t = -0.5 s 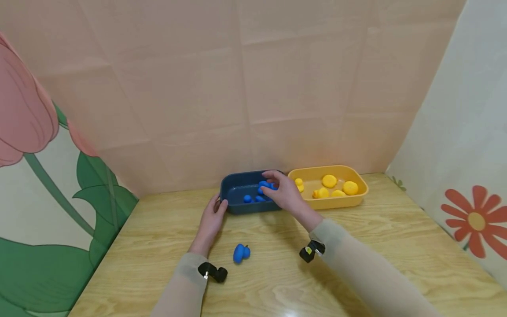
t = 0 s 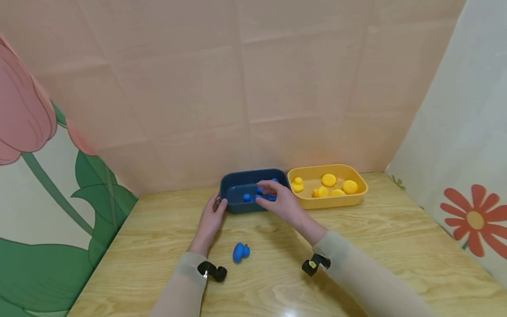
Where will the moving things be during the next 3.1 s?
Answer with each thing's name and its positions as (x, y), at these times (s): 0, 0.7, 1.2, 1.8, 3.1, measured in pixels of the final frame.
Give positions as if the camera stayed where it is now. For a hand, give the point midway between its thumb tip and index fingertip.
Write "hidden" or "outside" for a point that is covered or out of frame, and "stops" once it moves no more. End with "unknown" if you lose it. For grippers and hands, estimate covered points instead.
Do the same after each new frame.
blue rubber duck: (241, 253) (241, 253) (241, 253) (240, 253) (252, 217)
right hand: (266, 193) (253, 221) (246, 241) (247, 250) (261, 216)

